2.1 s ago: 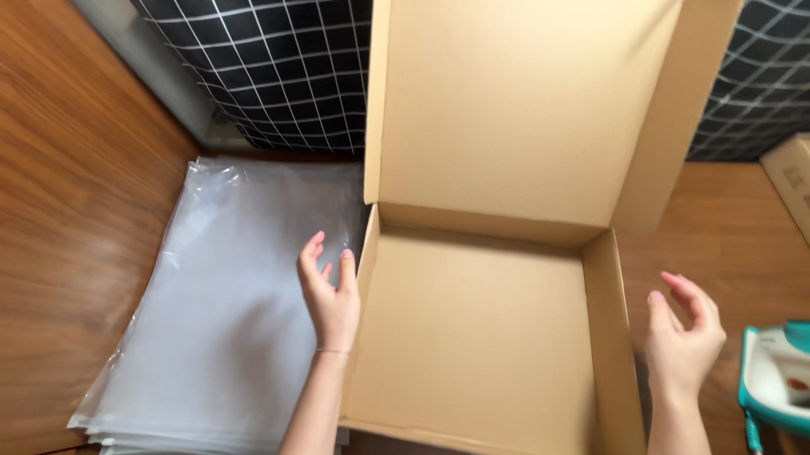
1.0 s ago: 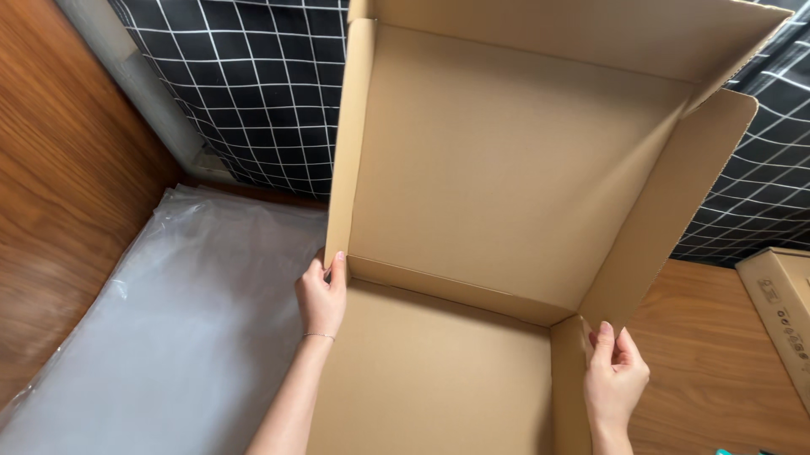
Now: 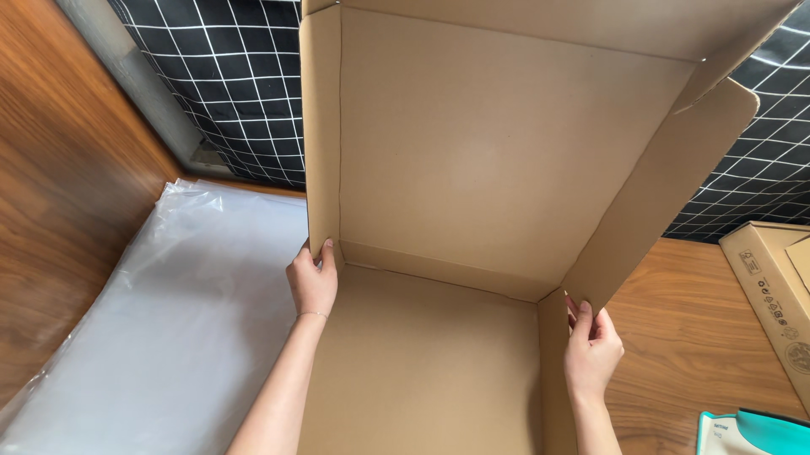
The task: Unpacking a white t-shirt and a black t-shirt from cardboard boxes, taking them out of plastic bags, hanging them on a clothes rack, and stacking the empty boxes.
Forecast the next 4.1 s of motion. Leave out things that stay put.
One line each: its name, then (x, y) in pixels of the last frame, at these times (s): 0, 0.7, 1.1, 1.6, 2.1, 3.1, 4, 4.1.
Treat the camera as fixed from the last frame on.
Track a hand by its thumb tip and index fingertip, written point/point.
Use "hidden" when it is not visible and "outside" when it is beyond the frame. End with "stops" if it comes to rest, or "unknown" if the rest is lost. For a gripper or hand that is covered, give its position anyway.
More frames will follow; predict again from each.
brown cardboard box: (456, 263) (453, 261) (452, 260) (451, 262) (443, 259) (443, 262) (439, 279) (439, 285)
left hand: (324, 246)/(326, 248) (320, 242)/(320, 262) (320, 243)/(322, 243) (320, 243)/(321, 240) (317, 256)/(325, 259) (310, 269)/(319, 283) (315, 272)/(323, 302) (314, 270)/(323, 292)
right hand: (584, 308)/(567, 313) (579, 302)/(564, 298) (579, 306)/(566, 296) (578, 306)/(565, 297) (569, 297)/(553, 290) (562, 301)/(558, 302) (551, 307)/(553, 314) (552, 304)/(555, 311)

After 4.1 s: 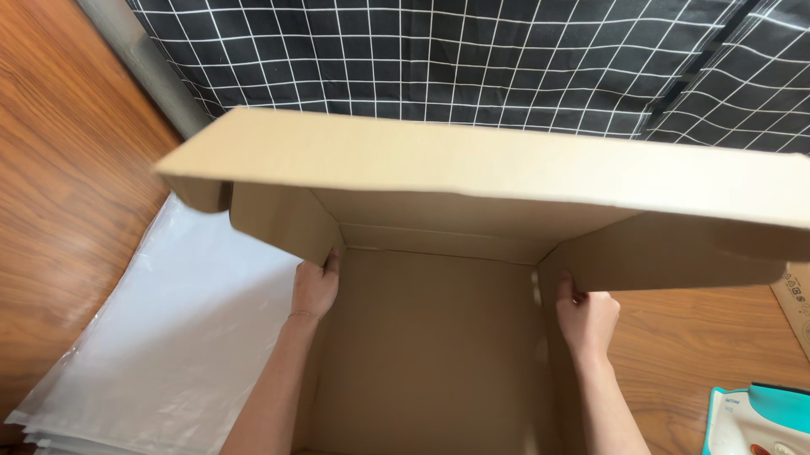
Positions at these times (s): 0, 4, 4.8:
brown cardboard box: (449, 265) (491, 328) (497, 327)
left hand: (326, 251)/(335, 274) (230, 329)/(299, 277) (251, 336)/(302, 287)

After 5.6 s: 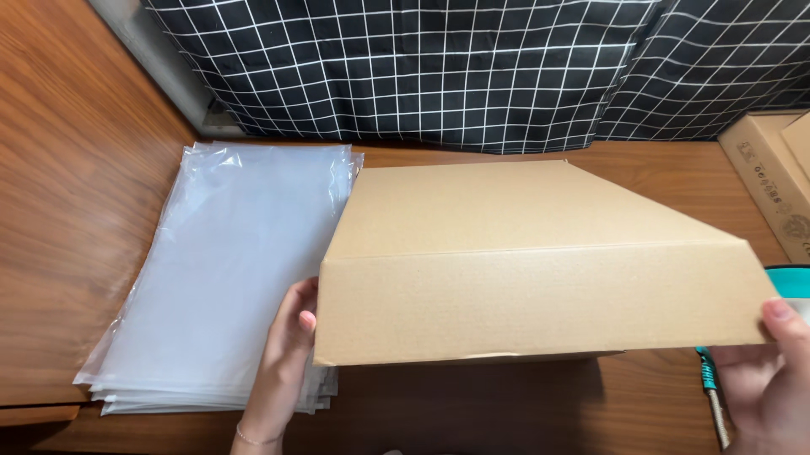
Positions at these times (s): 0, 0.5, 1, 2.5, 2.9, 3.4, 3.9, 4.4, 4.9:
brown cardboard box: (506, 259) (503, 291) (482, 303) (462, 304) (464, 312) (460, 312) (461, 308) (470, 301) (465, 284)
left hand: (305, 315)/(334, 282) (314, 343)/(312, 336) (302, 352)/(307, 320) (290, 341)/(277, 335) (290, 346)/(279, 342) (303, 362)/(286, 361) (315, 364)/(303, 363) (280, 343)/(299, 327) (279, 317)/(304, 286)
right hand: (769, 304)/(732, 271) (722, 342)/(711, 312) (667, 363)/(680, 342) (668, 390)/(643, 379) (656, 404)/(655, 391) (606, 385)/(607, 408) (571, 386)/(582, 392) (711, 423)/(647, 371) (709, 394)/(664, 310)

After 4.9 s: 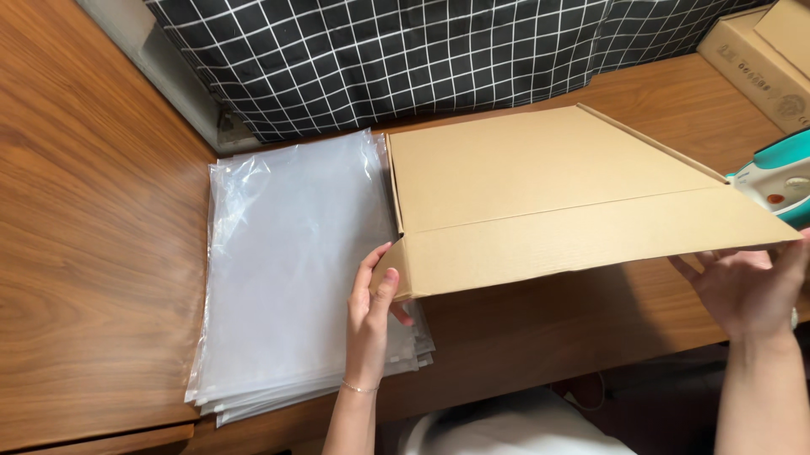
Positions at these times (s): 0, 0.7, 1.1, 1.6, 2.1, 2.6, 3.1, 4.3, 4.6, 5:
brown cardboard box: (551, 202) (598, 183) (590, 167) (583, 158) (571, 156) (580, 153) (579, 153) (602, 145) (609, 139) (606, 147)
left hand: (387, 274)/(390, 249) (403, 238)/(385, 205) (388, 211)/(379, 201) (378, 174)/(378, 186) (386, 175)/(359, 140) (376, 152)/(353, 108) (378, 142)/(366, 97) (409, 184)/(391, 126) (391, 179)/(399, 141) (399, 173)/(405, 159)
right hand: (802, 226)/(723, 187) (779, 176)/(789, 207) outside outside outside outside/(809, 123) outside outside/(804, 45) outside outside

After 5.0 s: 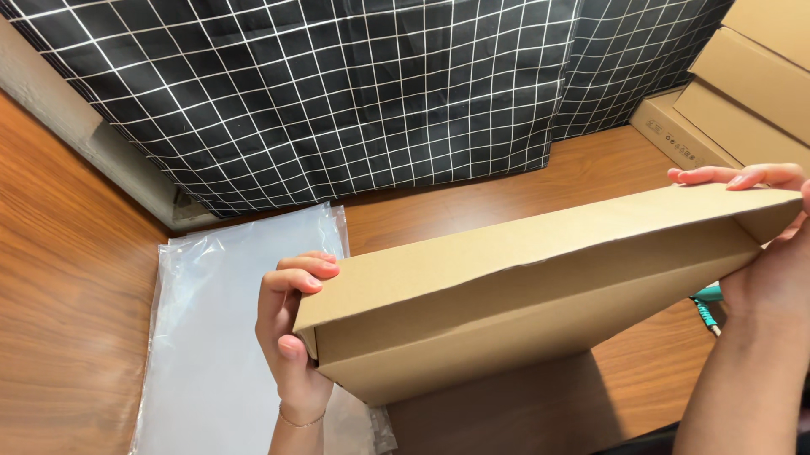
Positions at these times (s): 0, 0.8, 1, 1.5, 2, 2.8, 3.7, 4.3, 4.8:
brown cardboard box: (525, 291) (521, 289) (520, 289) (522, 290) (518, 287) (506, 289) (508, 289) (549, 322) (585, 400)
left hand: (280, 343)/(314, 297) (290, 348)/(314, 309) (296, 351)/(313, 311) (301, 358)/(317, 319) (305, 359)/(319, 317) (299, 356)/(330, 295) (329, 353)/(336, 296) (337, 409)/(334, 344) outside/(311, 420)
right hand: (798, 174)/(734, 198) (783, 215)/(732, 211) (776, 227)/(730, 214) (773, 238)/(731, 218) (763, 241)/(724, 218) (754, 236)/(701, 213) (743, 243)/(701, 220) (787, 286)/(734, 250) (792, 387)/(780, 319)

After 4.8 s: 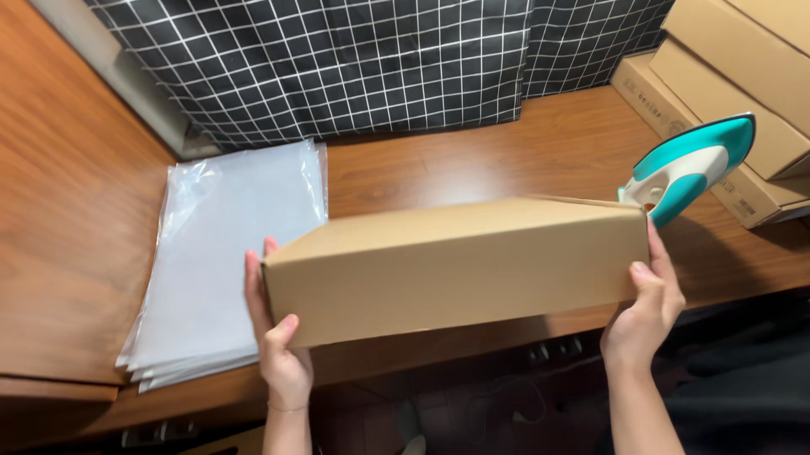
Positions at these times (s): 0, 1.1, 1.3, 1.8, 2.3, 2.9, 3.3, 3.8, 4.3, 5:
brown cardboard box: (458, 265) (444, 244) (446, 244) (444, 241) (444, 230) (446, 228) (448, 229) (442, 226) (443, 234) (445, 242)
left hand: (288, 322)/(248, 258) (354, 322)/(333, 308) (352, 325)/(336, 305) (350, 336)/(334, 309) (349, 330)/(333, 310) (348, 325)/(332, 307) (345, 324)/(332, 306) (346, 332)/(331, 312) (347, 330)/(333, 311) (348, 325)/(334, 313)
right hand: (635, 273)/(644, 223) (562, 289)/(572, 290) (573, 287)/(570, 296) (575, 290)/(573, 288) (576, 284)/(574, 277) (585, 284)/(589, 270) (585, 282)/(599, 273) (579, 288)/(586, 273) (576, 284)/(574, 278) (572, 290)/(568, 289)

